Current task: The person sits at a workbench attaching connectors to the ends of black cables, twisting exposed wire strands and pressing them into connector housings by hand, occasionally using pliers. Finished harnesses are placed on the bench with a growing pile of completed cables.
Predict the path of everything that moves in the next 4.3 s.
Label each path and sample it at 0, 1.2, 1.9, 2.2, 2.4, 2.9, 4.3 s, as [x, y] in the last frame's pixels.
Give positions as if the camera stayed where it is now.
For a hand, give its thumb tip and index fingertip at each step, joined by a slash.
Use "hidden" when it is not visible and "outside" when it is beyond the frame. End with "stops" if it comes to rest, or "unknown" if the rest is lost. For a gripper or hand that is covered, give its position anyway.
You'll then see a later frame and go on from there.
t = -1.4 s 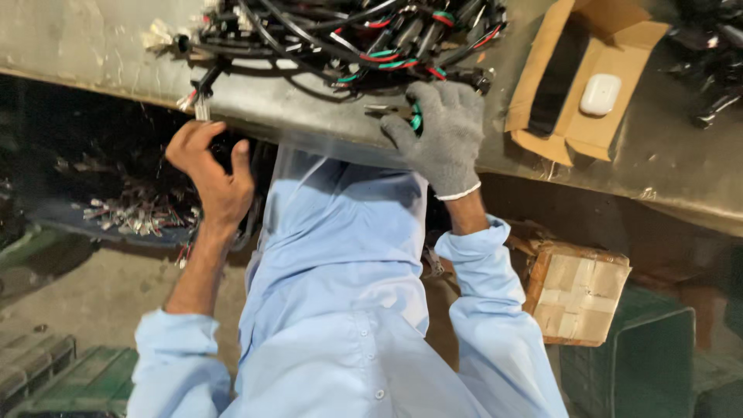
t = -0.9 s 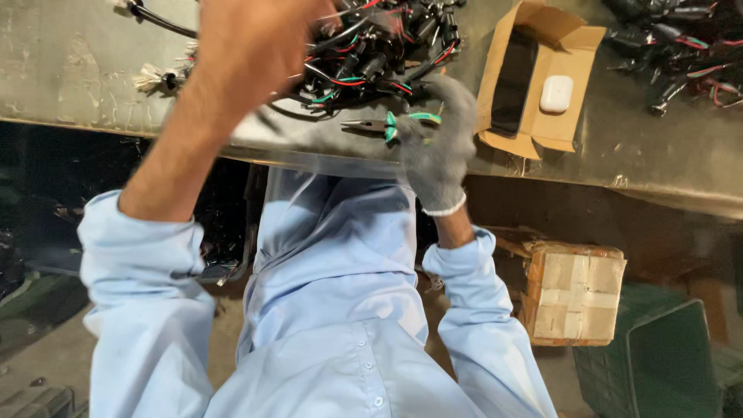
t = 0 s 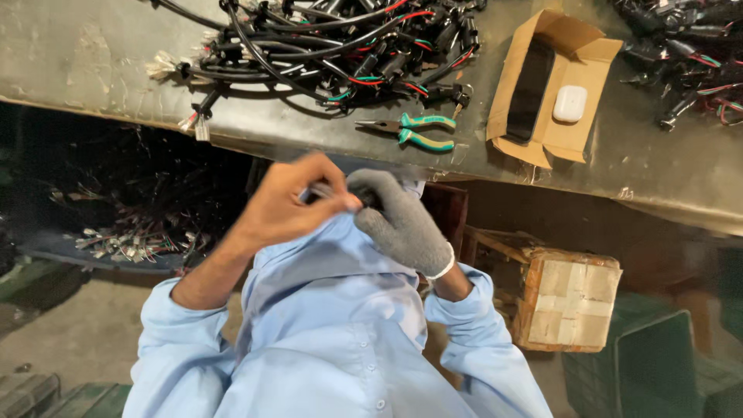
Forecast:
green-handled needle-nose pliers: [406, 130] [406, 130] [406, 130] [406, 130] [406, 130] [386, 204] [357, 217]
black cable harness with connectors: [352, 195] [434, 182] [414, 178] [412, 173] [409, 168] [389, 156] [384, 157]
left hand: [339, 183]/[317, 179] [345, 206]/[344, 192] [359, 219]/[362, 203] [359, 221]/[363, 205] [355, 212]/[357, 196] [345, 211]/[333, 186] [338, 208]/[325, 183]
right hand: [362, 214]/[360, 190] [365, 208]/[365, 195] [370, 208]/[372, 198] [363, 211]/[367, 200] [367, 203]/[369, 193] [367, 200]/[372, 192] [341, 224]/[357, 218]

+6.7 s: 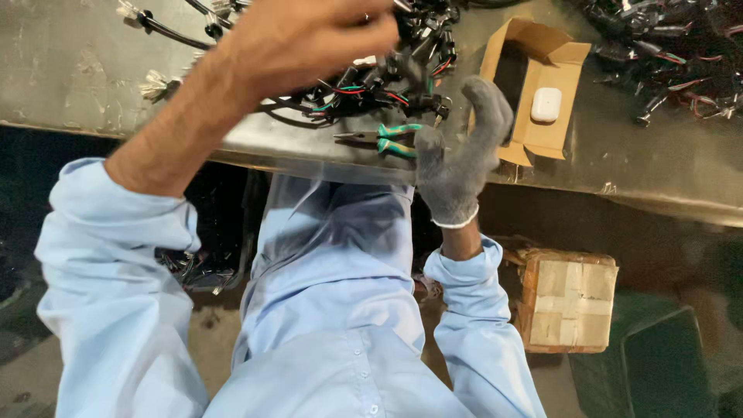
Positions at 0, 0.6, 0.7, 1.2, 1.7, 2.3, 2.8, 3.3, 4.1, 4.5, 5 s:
green-handled needle-nose pliers: [385, 138] [385, 138] [385, 138] [385, 138] [385, 138] [385, 138] [385, 138] [385, 138] [369, 206] [354, 214] [354, 222]
black cable harness with connectors: hidden [417, 152] [403, 152] [325, 200] [338, 194] [374, 176] [386, 179] [396, 174] [376, 156] [376, 164] [364, 152]
left hand: [360, 41]/[363, 38] [335, 179]/[346, 175] [343, 179]/[348, 184] [288, 198]/[288, 175] [323, 192]/[304, 190] [336, 223]/[338, 210] [341, 219]/[344, 203] [353, 223]/[356, 208] [339, 216]/[325, 192] [332, 226]/[329, 210] [334, 218]/[316, 195]
right hand: [418, 124]/[455, 85] [416, 161]/[393, 173] [376, 177]/[363, 188] [354, 211]/[351, 200] [347, 212]/[345, 187] [349, 209]/[347, 208] [339, 226]/[347, 212] [349, 221]/[354, 205] [351, 207]/[358, 196] [345, 218]/[337, 195] [341, 234]/[359, 224]

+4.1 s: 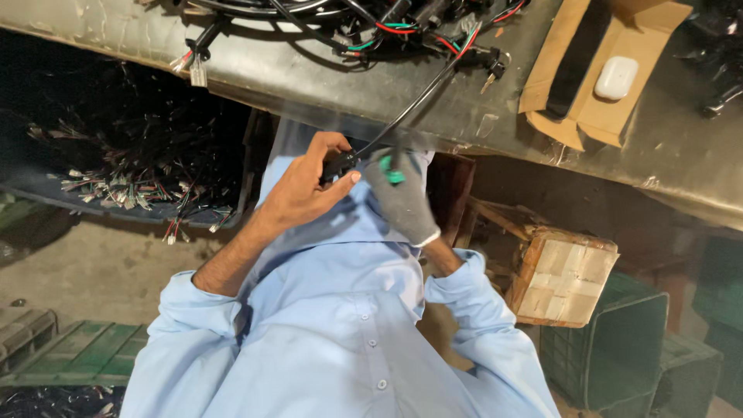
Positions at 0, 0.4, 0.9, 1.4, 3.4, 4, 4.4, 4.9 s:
green-handled needle-nose pliers: [391, 170] [373, 176] [371, 183] [364, 172] [423, 93] stops
black cable harness with connectors: hidden hidden hidden hidden hidden [392, 133] [376, 173] [420, 138]
left hand: [356, 176]/[344, 147] [347, 185]/[344, 166] [351, 176]/[333, 148] [350, 165]/[334, 134] outside [353, 111]/[334, 91] [358, 162]/[353, 149] [358, 190]/[358, 175]
right hand: [370, 166]/[378, 154] [361, 176]/[356, 150] [354, 193]/[374, 184] [343, 176]/[360, 165] [453, 88]/[493, 55] [418, 156]/[413, 146] [381, 189]/[379, 167] [367, 185]/[365, 175]

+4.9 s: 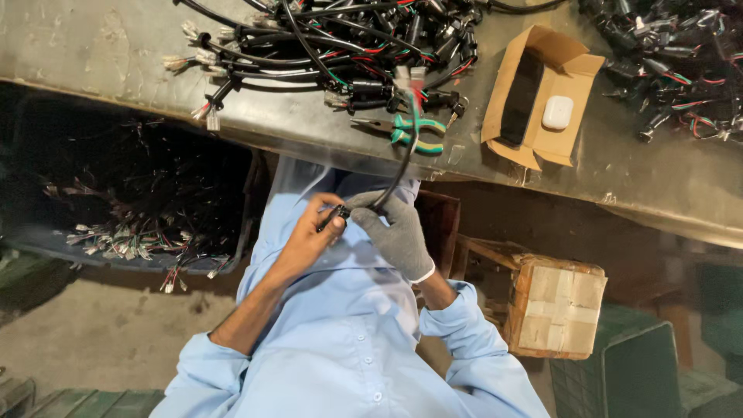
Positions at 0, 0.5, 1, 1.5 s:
black cable harness with connectors: [402, 171] [404, 183] [410, 192] [405, 157]
left hand: [349, 219]/[348, 208] [353, 222]/[359, 209] [373, 224]/[376, 209] [359, 191]/[363, 169]
right hand: [357, 214]/[355, 205] [348, 225]/[353, 217] [360, 218]/[363, 212] [368, 180]/[376, 168]

